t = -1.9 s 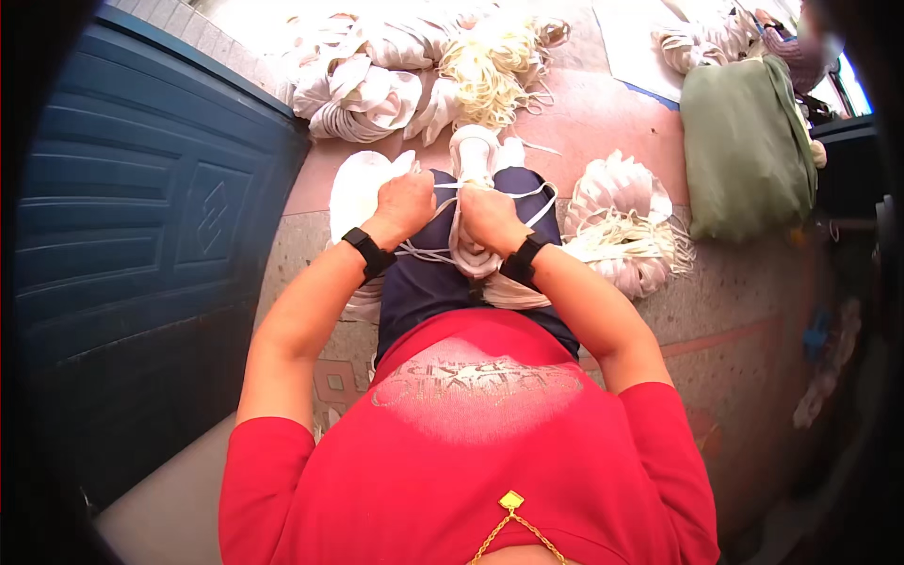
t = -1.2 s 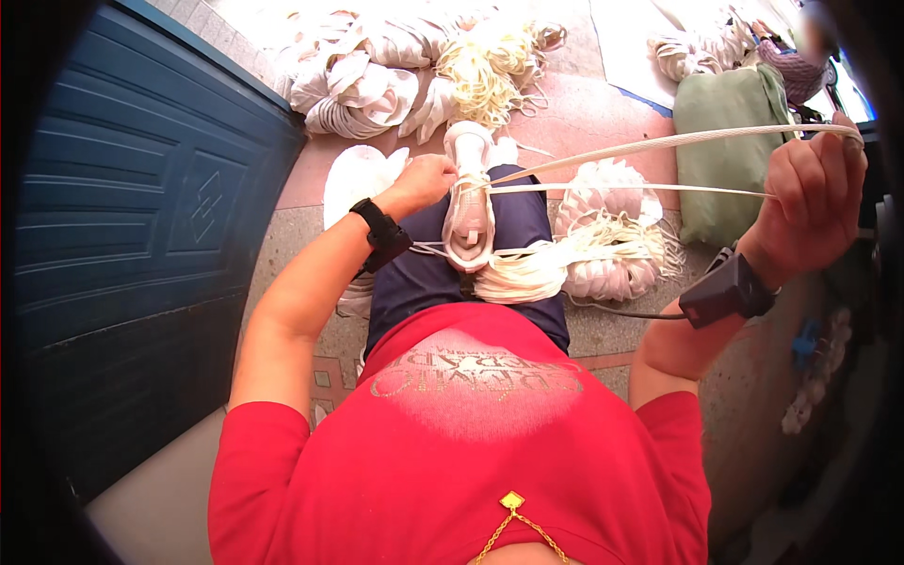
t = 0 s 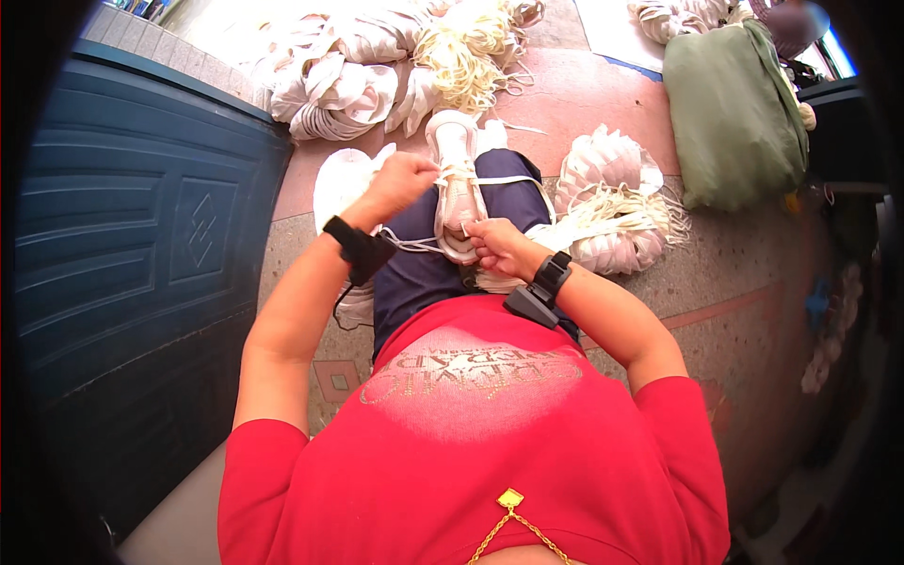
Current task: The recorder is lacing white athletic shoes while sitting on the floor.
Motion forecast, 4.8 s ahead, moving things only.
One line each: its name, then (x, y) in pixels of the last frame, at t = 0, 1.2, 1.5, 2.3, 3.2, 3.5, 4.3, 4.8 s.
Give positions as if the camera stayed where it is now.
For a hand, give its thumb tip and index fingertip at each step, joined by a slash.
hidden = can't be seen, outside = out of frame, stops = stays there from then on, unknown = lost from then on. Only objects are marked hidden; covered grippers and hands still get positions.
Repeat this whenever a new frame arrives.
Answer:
left hand: (437, 176)/(435, 174) (455, 192)/(450, 188) (450, 182)/(449, 171) (462, 188)/(456, 167) (452, 239)/(459, 229) (456, 239)/(464, 229) (447, 185)/(447, 191) (441, 188)/(445, 185)
right hand: (465, 225)/(472, 234) (464, 227)/(464, 236) (458, 227)/(460, 240) (471, 189)/(478, 192) (478, 185)/(480, 184) (472, 190)/(470, 189) (461, 188)/(458, 177) (464, 178)/(463, 182)

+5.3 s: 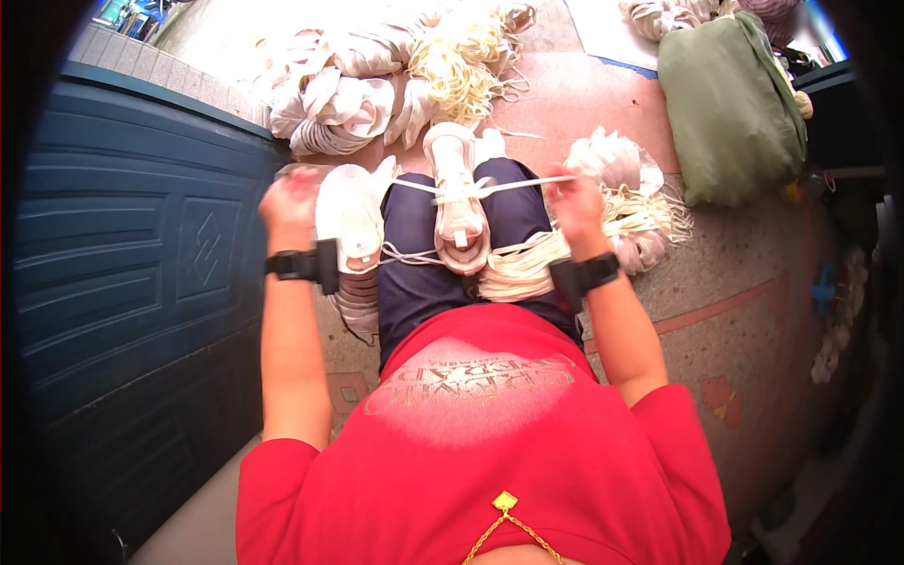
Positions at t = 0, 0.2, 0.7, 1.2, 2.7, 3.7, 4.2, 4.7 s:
flat cream shoelace: (458, 191) (456, 197) (455, 198) (454, 200) (452, 192) (456, 193) (489, 191) (465, 187)
left hand: (284, 178)/(294, 169) (229, 233)/(224, 240) (262, 181)/(263, 180) (426, 219)/(430, 217) (442, 217)/(433, 210) (437, 218)/(426, 215) (484, 175)/(482, 154) (485, 165)/(481, 145)
right hand: (572, 168)/(561, 171) (667, 206)/(663, 204) (713, 183)/(706, 177) (491, 217)/(491, 221) (486, 203)/(491, 205) (490, 210)/(495, 204) (489, 209)/(498, 208) (483, 212)/(479, 207)

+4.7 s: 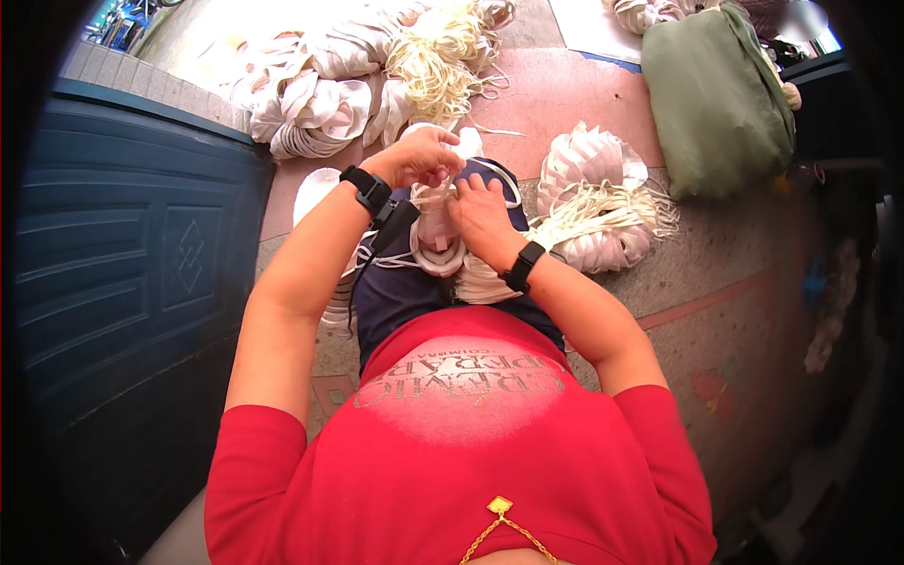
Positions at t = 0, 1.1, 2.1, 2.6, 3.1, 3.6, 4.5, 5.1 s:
white athletic shoe upper: (436, 209) (430, 201) (408, 209) (425, 204) (426, 211) (426, 211) (428, 203) (430, 200)
flat cream shoelace: (444, 188) (431, 195) (418, 199) (342, 224) (445, 185) (430, 202) stops
left hand: (463, 165)/(460, 145) (407, 193)/(411, 185) (379, 190)/(378, 189) (408, 204)/(404, 203) (461, 199)/(467, 199) (315, 163)/(324, 165) (407, 228)/(404, 230) (425, 230)/(421, 225)
right hand: (462, 213)/(458, 207) (737, 138)/(720, 123) (461, 139)/(487, 162) (536, 92)/(505, 109) (546, 15)/(498, 21) (495, 189)/(494, 185) (461, 215)/(463, 215) (462, 218)/(464, 215)

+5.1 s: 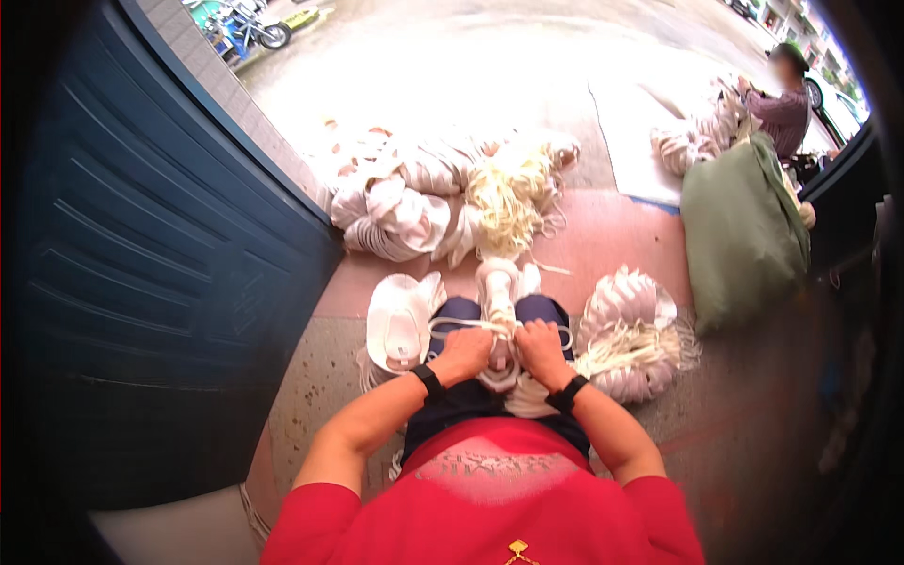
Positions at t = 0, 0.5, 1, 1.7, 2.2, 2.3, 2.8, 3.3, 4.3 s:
white athletic shoe upper: (397, 322) (397, 322) (397, 322) (397, 322) (402, 322) (395, 322) (388, 288) (474, 308) (520, 328)
flat cream shoelace: hidden hidden hidden hidden hidden hidden (551, 324) (541, 338) hidden
left hand: (487, 349)/(484, 344) (486, 356)/(480, 354) (482, 350)/(484, 345) (442, 280)/(437, 273) (382, 307)/(372, 307) (369, 306)/(360, 307) (344, 259)/(335, 273) (468, 288)/(457, 293) (481, 378)/(492, 357)
right hand: (520, 344)/(522, 342) (521, 351)/(530, 344) (527, 342)/(525, 341) (565, 287)/(567, 280) (540, 375)/(543, 371) (541, 374)/(546, 371) (603, 292)/(591, 271) (433, 312)/(441, 299) (553, 311)/(537, 305)

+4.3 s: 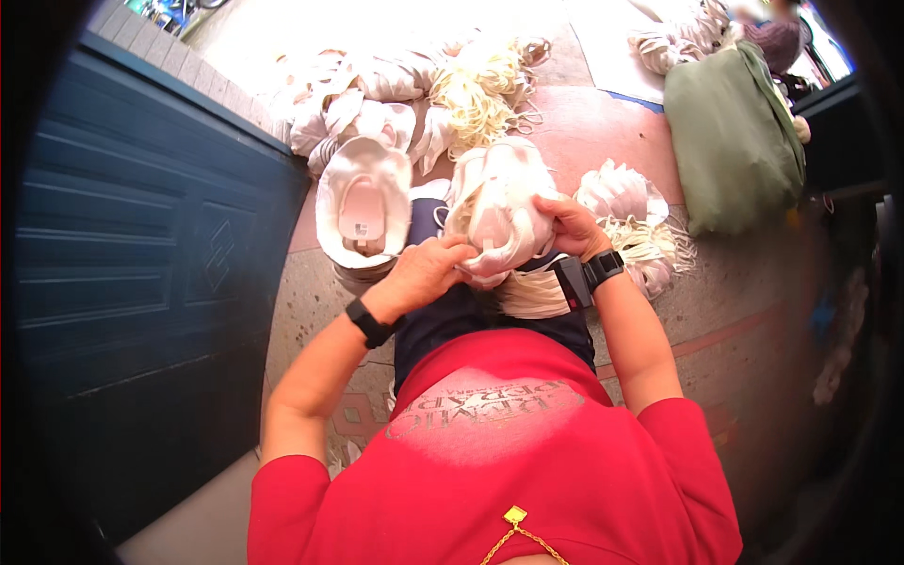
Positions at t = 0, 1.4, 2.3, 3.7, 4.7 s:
white athletic shoe upper: (500, 209) (484, 218) (485, 210) (481, 218) (480, 222)
flat cream shoelace: hidden hidden (473, 275) (488, 191) (483, 191)
left hand: (464, 281)/(474, 256) (473, 283)/(478, 275) (479, 238)/(491, 250) (478, 196)/(463, 188) (472, 198)/(466, 188)
right hand: (537, 197)/(518, 193) (521, 288)/(532, 267) (476, 310)/(473, 313) (502, 192)/(504, 196) (482, 191)/(477, 181)

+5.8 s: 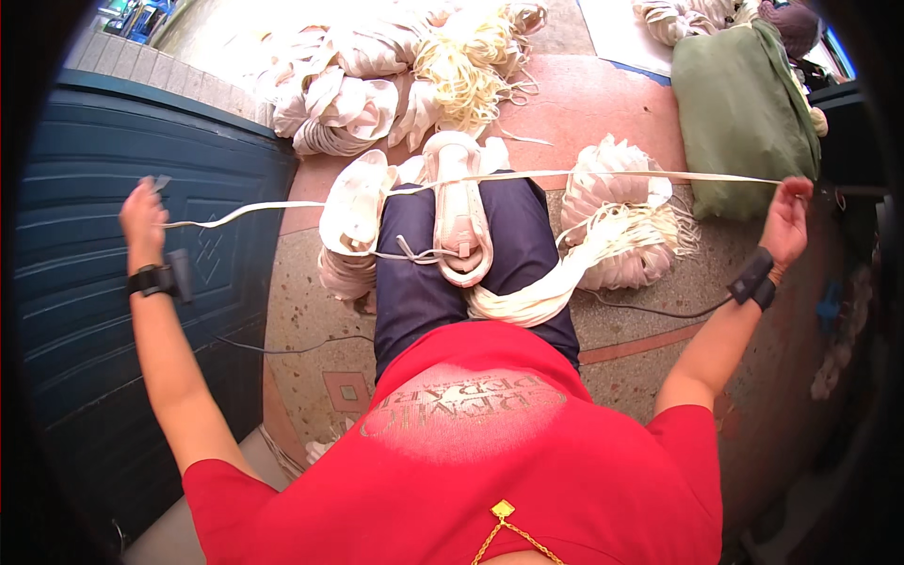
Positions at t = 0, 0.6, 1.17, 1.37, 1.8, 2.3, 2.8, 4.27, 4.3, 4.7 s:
flat cream shoelace: (456, 181) (469, 182) (460, 177) (456, 177) (462, 175) (466, 182) (483, 183) (457, 188) stops
left hand: (147, 179)/(149, 181) (461, 183)/(461, 187) (462, 177)/(463, 178) (440, 176)/(438, 164) (470, 193)/(457, 193) (462, 205)/(459, 204) (406, 204)/(407, 187) (435, 185)/(431, 187) stops
right hand: (803, 201)/(808, 188) (480, 199)/(479, 197) (471, 177)/(473, 180) (471, 185)/(479, 182) (479, 192)/(479, 189) (480, 196)/(476, 188) (801, 273)/(803, 263) (490, 197)/(494, 210) (488, 199)/(493, 212) (471, 201)/(476, 214)

